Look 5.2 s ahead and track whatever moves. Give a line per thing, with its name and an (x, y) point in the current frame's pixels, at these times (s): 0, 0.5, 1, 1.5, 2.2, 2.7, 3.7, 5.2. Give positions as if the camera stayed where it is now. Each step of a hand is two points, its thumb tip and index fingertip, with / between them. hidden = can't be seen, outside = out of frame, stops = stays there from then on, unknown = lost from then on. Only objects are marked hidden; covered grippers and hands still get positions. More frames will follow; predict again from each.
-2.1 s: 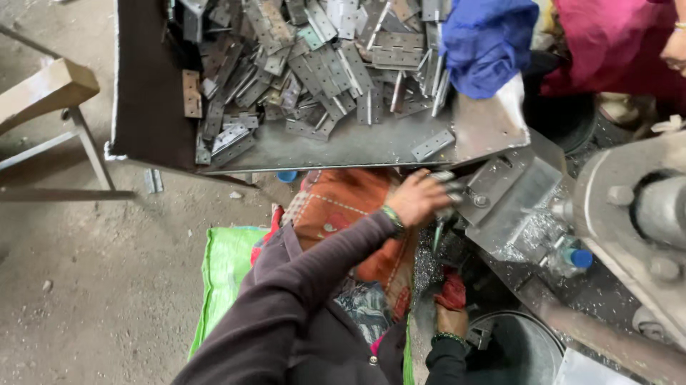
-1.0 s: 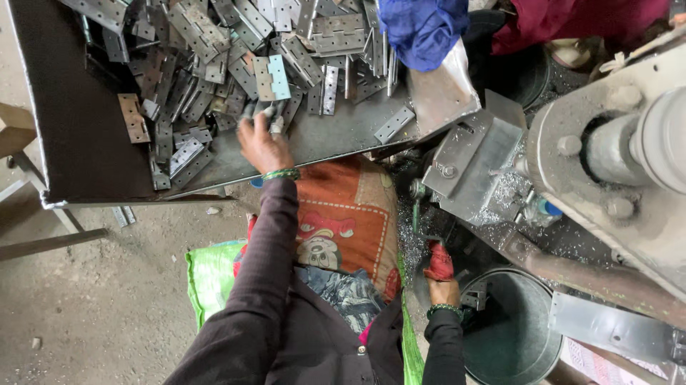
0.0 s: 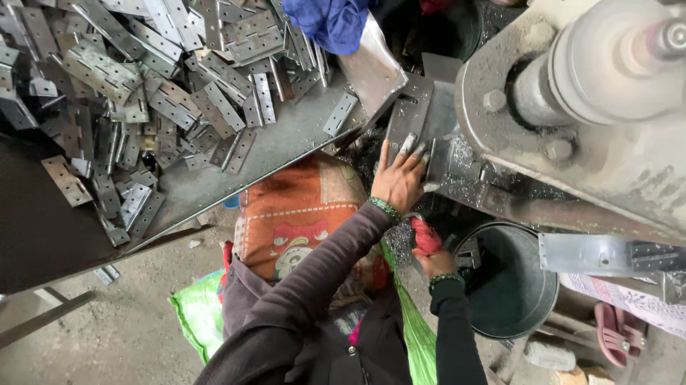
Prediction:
small stack of steel hinges: (428, 158) (433, 150) (430, 146) (436, 133) (435, 125) (433, 120) (443, 153) (436, 139)
left hand: (421, 190)/(425, 158) (422, 183)/(426, 153) (419, 184)/(424, 159) (426, 168)/(424, 142) (427, 155)/(429, 133) (431, 139)/(433, 118) (447, 180)/(439, 151) (420, 171)/(426, 149)
right hand: (409, 248)/(416, 244) (416, 245)/(422, 236) (408, 246)/(419, 234) (410, 245)/(419, 230) (407, 245)/(419, 244) (409, 244)/(415, 235) (410, 245)/(418, 233) (408, 251)/(414, 246)

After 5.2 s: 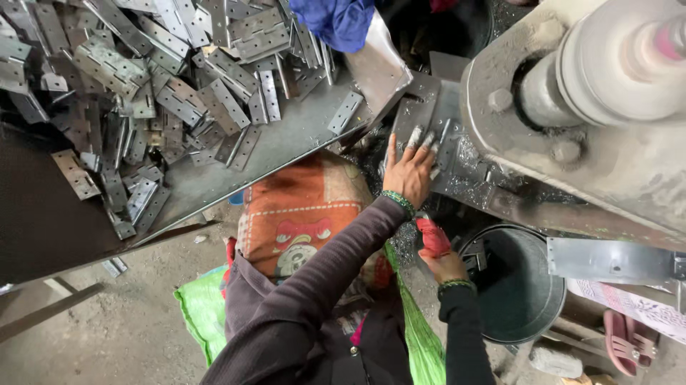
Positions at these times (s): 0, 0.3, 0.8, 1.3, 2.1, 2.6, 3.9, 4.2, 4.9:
small stack of steel hinges: (443, 139) (445, 134) (446, 123) (446, 128) hidden hidden hidden hidden hidden
small stack of steel hinges: (241, 148) (241, 148) (241, 148) (241, 148) (241, 148) (239, 136) (439, 165) (440, 150) (443, 135)
left hand: (426, 171)/(432, 149) (428, 171)/(436, 147) (437, 154)/(439, 127) (437, 147)/(439, 123) (409, 152)/(414, 127) (270, 120)/(227, 92) (444, 191)/(435, 157) (430, 182)/(433, 147) (436, 168)/(437, 143)
right hand: (412, 252)/(418, 246) (418, 246)/(424, 232) (419, 250)/(423, 242) (410, 249)/(418, 241) (424, 238)/(430, 223) (424, 239)/(431, 221) (413, 249)/(420, 245) (418, 247)/(430, 242) (414, 246)/(420, 227)

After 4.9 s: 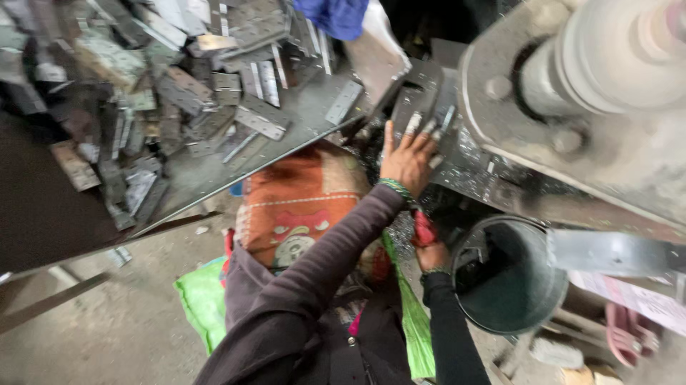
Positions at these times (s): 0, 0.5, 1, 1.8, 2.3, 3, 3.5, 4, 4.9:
small stack of steel hinges: (444, 125) (447, 114) (449, 114) (440, 179) (432, 145) (441, 136) (440, 137) (444, 127) (448, 117)
left hand: (437, 159)/(438, 134) (438, 150)/(440, 123) (439, 134)/(444, 108) (419, 182)/(434, 172) (443, 180)/(450, 158) (425, 169)/(431, 135) (428, 176)/(433, 148) (430, 158)/(436, 133) (433, 150)/(437, 126)
right hand: (415, 237)/(421, 219) (413, 237)/(423, 231) (415, 240)/(425, 223) (417, 235)/(433, 234) (415, 233)/(421, 215) (417, 235)/(424, 225) (414, 235)/(422, 219) (414, 235)/(428, 223) (410, 237)/(419, 224)

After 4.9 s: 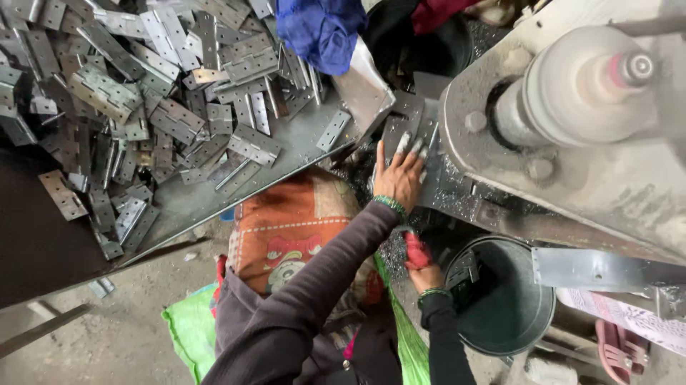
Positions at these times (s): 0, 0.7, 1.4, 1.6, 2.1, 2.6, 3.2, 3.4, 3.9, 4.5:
crank handle wrapped in red cloth: (416, 251) (424, 247) (428, 242) (427, 243) (425, 243) (417, 247) (429, 248) (417, 252) (427, 250) (422, 254)
small stack of steel hinges: (432, 143) (445, 119) hidden hidden hidden hidden hidden hidden hidden hidden
small stack of steel hinges: (254, 144) (254, 144) (254, 144) (260, 146) (258, 141) (404, 184) (427, 173) (427, 167) stops
left hand: (419, 174)/(423, 151) (431, 165)/(433, 142) (272, 143)/(233, 114) (274, 148)/(255, 131) (281, 143)/(285, 139) (393, 180)/(408, 169) (422, 200)/(424, 169) (420, 201)/(421, 168) (418, 192)/(420, 168) (420, 209)/(416, 175)
right hand: (401, 259)/(409, 246) (406, 253)/(411, 245) (411, 245)/(417, 236) (411, 244)/(418, 235) (410, 250)/(418, 239) (406, 252)/(415, 244) (405, 265)/(417, 266) (412, 259)/(429, 262) (410, 267)/(421, 265) (408, 267)/(417, 262)

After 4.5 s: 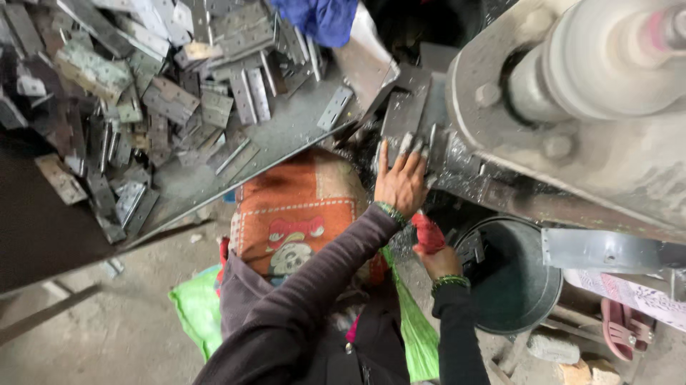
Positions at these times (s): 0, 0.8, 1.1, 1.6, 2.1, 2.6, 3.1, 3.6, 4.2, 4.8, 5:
small stack of steel hinges: (432, 144) (431, 140) (437, 132) (439, 128) (439, 117) (438, 110) (431, 173) (438, 150) (434, 143) (436, 131) (438, 128)
left hand: (425, 189)/(422, 154) (425, 176)/(424, 151) (428, 166)/(429, 141) (431, 159)/(432, 133) (426, 148)/(431, 123) (434, 137)/(438, 116) (416, 198)/(420, 170) (441, 175)/(438, 152) (423, 172)/(425, 143) (424, 162)/(428, 133) (429, 162)/(430, 137)
right hand: (413, 247)/(422, 242) (410, 239)/(417, 224) (409, 245)/(422, 243) (412, 244)/(421, 232) (409, 239)/(417, 226) (412, 239)/(421, 237) (413, 241)/(424, 237) (414, 239)/(420, 239) (413, 242)/(418, 238) (408, 241)/(422, 231) (411, 241)/(417, 227)

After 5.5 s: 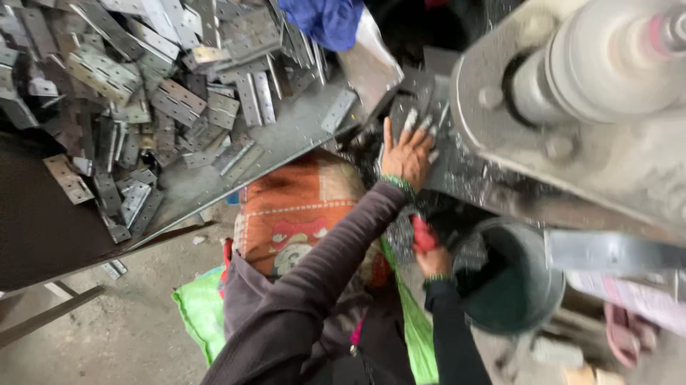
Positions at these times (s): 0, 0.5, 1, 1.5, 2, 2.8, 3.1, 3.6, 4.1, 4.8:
small stack of steel hinges: (442, 121) (443, 120) (445, 115) (452, 102) hidden hidden hidden hidden hidden hidden
small stack of shiny steel hinges: (256, 98) (256, 98) (256, 98) (256, 98) (267, 102) (393, 147) (430, 159) (434, 146) (435, 144) (441, 128)
left hand: (426, 156)/(429, 134) (423, 158)/(430, 132) (433, 147)/(436, 125) (437, 148)/(440, 125) (311, 122)/(289, 99) (401, 154)/(384, 142) (430, 176)/(422, 148) (420, 176)/(425, 147) (418, 182)/(424, 151) (430, 167)/(430, 141)
right hand: (415, 245)/(423, 244) (412, 244)/(423, 240) (410, 245)/(418, 238) (417, 240)/(425, 217) (420, 234)/(428, 219) (414, 239)/(420, 226) (415, 241)/(424, 234) (415, 243)/(430, 230) (412, 245)/(421, 243) (415, 244)/(422, 230)

